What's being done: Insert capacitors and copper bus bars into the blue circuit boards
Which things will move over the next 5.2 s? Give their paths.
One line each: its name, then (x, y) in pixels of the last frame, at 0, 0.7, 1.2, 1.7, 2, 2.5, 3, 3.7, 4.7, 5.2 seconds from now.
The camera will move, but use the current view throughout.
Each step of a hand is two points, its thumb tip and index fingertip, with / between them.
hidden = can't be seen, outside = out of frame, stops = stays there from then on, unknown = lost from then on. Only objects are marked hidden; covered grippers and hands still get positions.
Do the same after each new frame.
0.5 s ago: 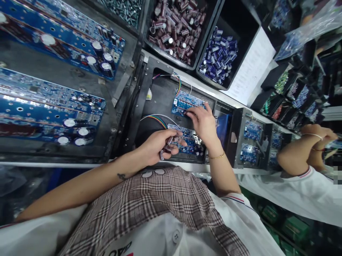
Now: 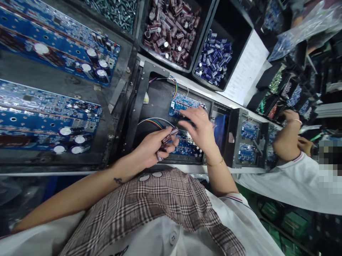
handful of brown capacitors: (167, 142) (165, 143) (162, 141) (167, 147) (175, 177) (166, 181) (171, 171) hidden hidden hidden
left hand: (174, 129)/(176, 136) (176, 131)/(176, 136) (166, 136)/(175, 135) (172, 140)/(175, 147) (183, 169)/(188, 166) (180, 169)/(186, 168) (175, 161)/(179, 174) (171, 172)/(178, 168) (168, 169)/(170, 179) (169, 179)/(171, 184)
right hand: (180, 125)/(177, 117) (176, 113)/(172, 112) (174, 113)/(173, 112) (173, 135)/(171, 125) (195, 154)/(191, 151) (192, 154)/(186, 153) (188, 159)/(185, 153) (181, 156)/(176, 152) (170, 154)/(165, 152) (166, 163)/(158, 158)

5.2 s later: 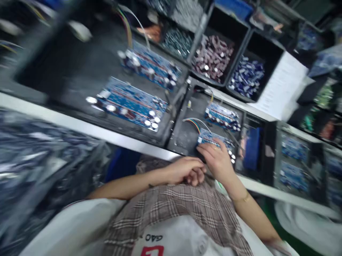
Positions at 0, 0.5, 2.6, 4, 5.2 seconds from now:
handful of blue capacitors: hidden hidden (250, 70) (212, 133) (213, 132)
black tray with two blue circuit boards: (294, 162) hidden (196, 116) stops
left hand: (203, 168)/(205, 173) (216, 175)/(216, 181) (263, 61)/(263, 62) (223, 127)/(227, 127) (227, 124)/(229, 126)

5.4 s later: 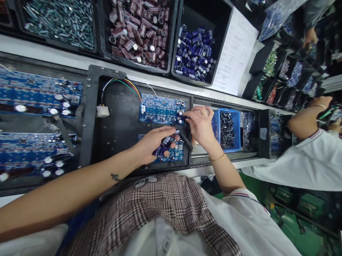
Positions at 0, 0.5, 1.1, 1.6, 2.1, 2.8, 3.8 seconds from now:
handful of blue capacitors: (165, 146) (168, 147) (162, 161) (158, 163) (158, 162) (160, 180) (161, 187)
left hand: (178, 130)/(178, 132) (178, 125)/(181, 136) (180, 147)/(178, 145) (175, 150)/(173, 145) (175, 149)/(176, 144) (175, 166)/(179, 164) (173, 163)/(170, 180)
right hand: (189, 118)/(182, 115) (187, 129)/(183, 125) (189, 121)/(188, 119) (188, 121)/(188, 119) (187, 122)/(187, 121) (185, 158)/(179, 154) (181, 165)/(173, 159)

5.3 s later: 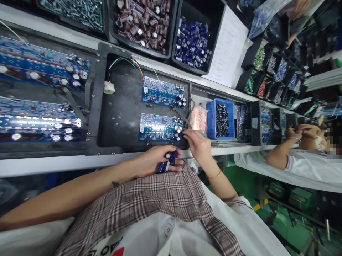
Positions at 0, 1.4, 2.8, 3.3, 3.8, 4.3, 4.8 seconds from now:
handful of brown capacitors: hidden hidden hidden (150, 133) (146, 155) (137, 130) (135, 132)
left hand: (177, 149)/(181, 152) (175, 35)/(168, 19) unknown
right hand: (188, 137)/(182, 134) (194, 141)/(193, 137) (185, 142)/(184, 139) (177, 130)/(174, 115) (171, 101)/(165, 100) (166, 103)/(159, 99) (152, 110)/(146, 102)

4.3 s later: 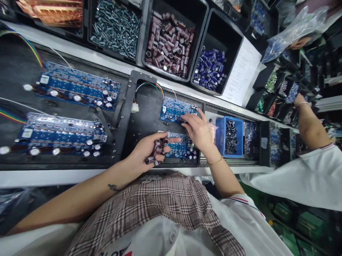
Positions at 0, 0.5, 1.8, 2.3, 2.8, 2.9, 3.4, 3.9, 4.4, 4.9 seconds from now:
handful of brown capacitors: (158, 151) (157, 152) (150, 147) (149, 146) (145, 145) (146, 146) (163, 188) (156, 193) (151, 197) (150, 195)
left hand: (168, 135)/(169, 136) (166, 135)/(169, 141) (157, 129)/(161, 134) (156, 127)/(162, 129) (154, 129)/(160, 128) (155, 128)/(158, 134) (174, 172)/(178, 178) (175, 175)/(179, 173) (172, 176)/(173, 179) (163, 179)/(170, 176)
right hand: (185, 125)/(179, 120) (174, 134)/(169, 126) (170, 123)/(167, 118) (166, 117)/(163, 116) (165, 120)/(159, 117) (164, 125)/(157, 118) (184, 160)/(180, 156) (183, 159)/(179, 154) (178, 168)/(173, 159) (173, 159)/(169, 155)

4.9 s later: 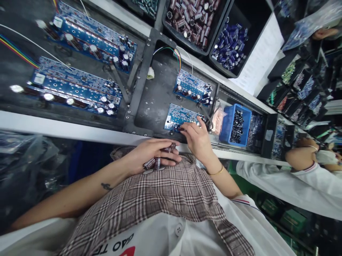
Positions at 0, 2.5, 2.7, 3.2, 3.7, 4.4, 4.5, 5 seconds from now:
bundle of copper bus bars: hidden hidden (196, 60) (185, 103) (170, 82) (175, 80) (178, 81) (176, 78)
copper bus bar: hidden hidden hidden (219, 90) (188, 84) (206, 78) stops
right hand: (183, 131)/(179, 127) (170, 130)/(165, 130) (186, 114)/(183, 107) (238, 75)/(231, 68) (189, 78)/(182, 81) (201, 98)/(196, 100) (205, 99)/(197, 102) (207, 101)/(198, 99)

